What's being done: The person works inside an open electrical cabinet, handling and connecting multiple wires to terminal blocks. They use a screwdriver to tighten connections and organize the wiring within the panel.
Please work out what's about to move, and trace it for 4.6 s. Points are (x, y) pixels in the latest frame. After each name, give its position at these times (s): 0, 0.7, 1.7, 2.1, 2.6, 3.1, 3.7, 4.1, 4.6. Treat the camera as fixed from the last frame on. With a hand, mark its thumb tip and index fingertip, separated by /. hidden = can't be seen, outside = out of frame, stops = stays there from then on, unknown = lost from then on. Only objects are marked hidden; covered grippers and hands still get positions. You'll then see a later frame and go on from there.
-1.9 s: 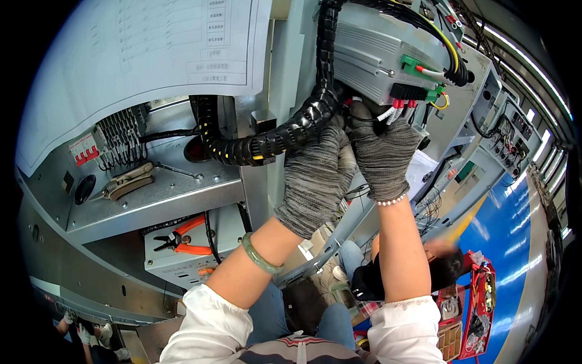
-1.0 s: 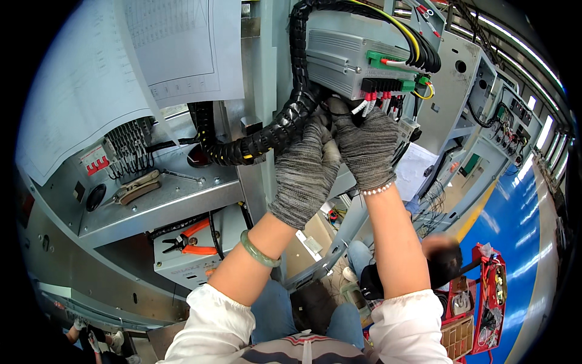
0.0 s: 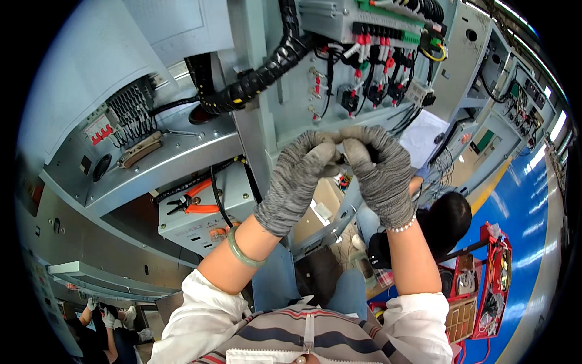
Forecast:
black wire with red terminal: (322, 49) (322, 49) (322, 49) (327, 53) (331, 58) (334, 56) (330, 57) stops
left hand: (328, 147)/(330, 144) (320, 176)/(329, 171) (320, 146)/(327, 142) (288, 145)/(285, 129) (280, 152)/(277, 137) (275, 160)/(272, 146) (298, 144)/(307, 136) (321, 100)/(321, 65) (323, 95)/(326, 67)
right hand: (348, 145)/(344, 131) (336, 180)/(333, 167) (340, 129)/(335, 133) (336, 63)/(332, 76) (338, 61)/(330, 70) (337, 60)/(330, 69) (335, 59)/(327, 67) (333, 57)/(327, 61) (324, 65)/(324, 66)

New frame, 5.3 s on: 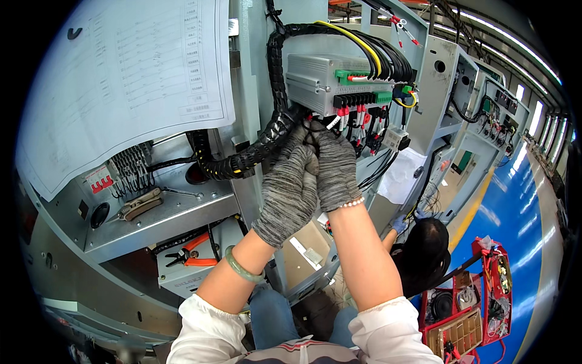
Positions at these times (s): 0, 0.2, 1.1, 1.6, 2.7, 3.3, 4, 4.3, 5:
left hand: (309, 159)/(314, 137) (308, 167)/(314, 162) (302, 171)/(310, 142) (310, 172)/(313, 157) (305, 168)/(308, 149) (309, 164)/(310, 148) (300, 181)/(309, 163) (297, 137)/(309, 117) (284, 128)/(305, 110)
right hand: (308, 132)/(304, 125) (312, 128)/(307, 131) (312, 124)/(308, 129) (308, 126)/(303, 130) (312, 141)/(314, 124) (316, 134)/(316, 117) (314, 143)/(317, 123) (303, 144)/(310, 116) (290, 150)/(304, 121)

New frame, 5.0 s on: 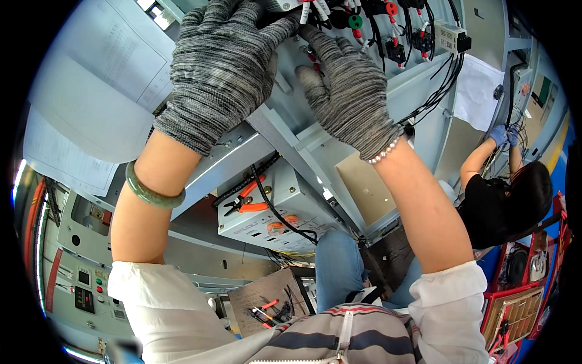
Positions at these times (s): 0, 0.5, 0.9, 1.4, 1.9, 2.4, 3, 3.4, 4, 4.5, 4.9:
left hand: (268, 47)/(290, 18) (257, 50)/(276, 17) (270, 34)/(285, 5) (280, 37)/(290, 7) (284, 35)/(288, 12) (283, 38)/(283, 10) (273, 36)/(282, 14) (274, 39)/(280, 12) (269, 43)/(280, 15) (276, 44)/(282, 13) (278, 40)/(284, 15)
right hand: (299, 69)/(305, 31) (299, 62)/(305, 27) (297, 30)/(302, 24) (309, 24)/(317, 28) (310, 28)/(318, 25) (307, 27)/(328, 23) (300, 33)/(313, 26) (305, 27)/(309, 25) (293, 32)/(311, 23) (301, 28)/(318, 25) (302, 28)/(321, 26)

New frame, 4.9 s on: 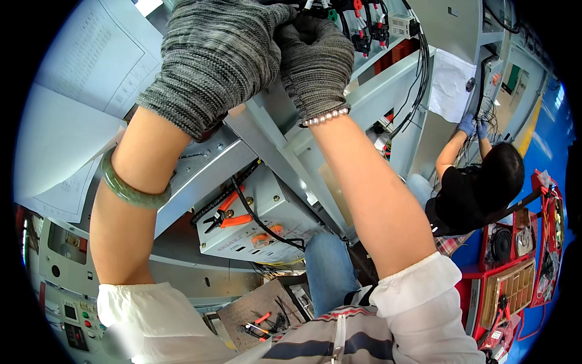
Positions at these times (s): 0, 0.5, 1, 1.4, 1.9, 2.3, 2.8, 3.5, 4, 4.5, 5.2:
left hand: (260, 37)/(266, 11) (258, 37)/(269, 13) (266, 38)/outside (271, 27)/outside (284, 11)/outside (278, 17)/outside (274, 26)/outside (283, 25)/(253, 2) (279, 26)/outside (280, 22)/outside (279, 27)/outside
right hand: (280, 27)/(298, 26) (285, 34)/(303, 31) (303, 44)/(304, 26) (300, 44)/(303, 24) (286, 156)/(286, 137) (356, 75)/(378, 54) (344, 25)/outside (343, 23)/outside (323, 13)/outside (335, 3)/outside (324, 70)/(365, 28)

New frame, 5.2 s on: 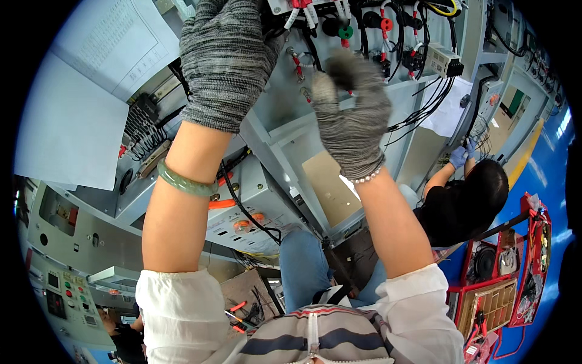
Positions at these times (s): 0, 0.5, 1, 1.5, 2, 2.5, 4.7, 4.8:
left hand: (278, 33)/(257, 4) (275, 25)/outside (269, 30)/outside (270, 28)/outside (271, 24)/outside (270, 29)/outside (269, 30)/outside (271, 32)/outside
right hand: (309, 72)/(351, 39) (295, 36)/(309, 43) (295, 36)/(315, 28) (293, 29)/(304, 40) (295, 36)/(303, 39) (301, 33)/(315, 16) (295, 36)/(303, 20) (291, 33)/(302, 17)

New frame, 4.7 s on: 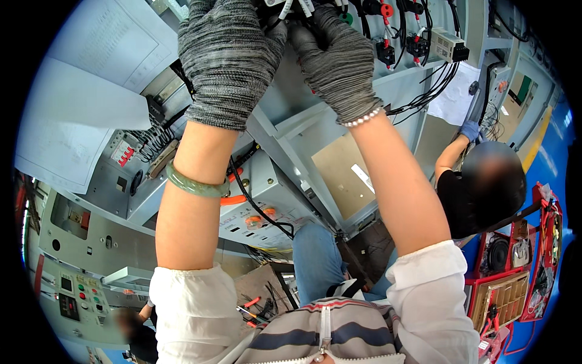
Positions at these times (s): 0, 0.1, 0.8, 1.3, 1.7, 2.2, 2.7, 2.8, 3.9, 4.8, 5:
left hand: (269, 22)/outside (272, 24)/outside (274, 21)/outside (268, 24)/outside (261, 27)/outside (264, 42)/(276, 15) (263, 35)/(279, 8) (266, 30)/(282, 4) (294, 52)/(298, 44) (299, 28)/(312, 40) (313, 96)/(312, 82)
right hand: (297, 26)/(304, 10) (293, 24)/(303, 8) (298, 23)/(317, 11) (288, 30)/(299, 22) (289, 27)/(305, 23) (289, 34)/(297, 24) (284, 29)/(297, 24) (286, 27)/(299, 22) (308, 43)/(308, 28) (336, 55)/(332, 42) (319, 71)/(318, 56)

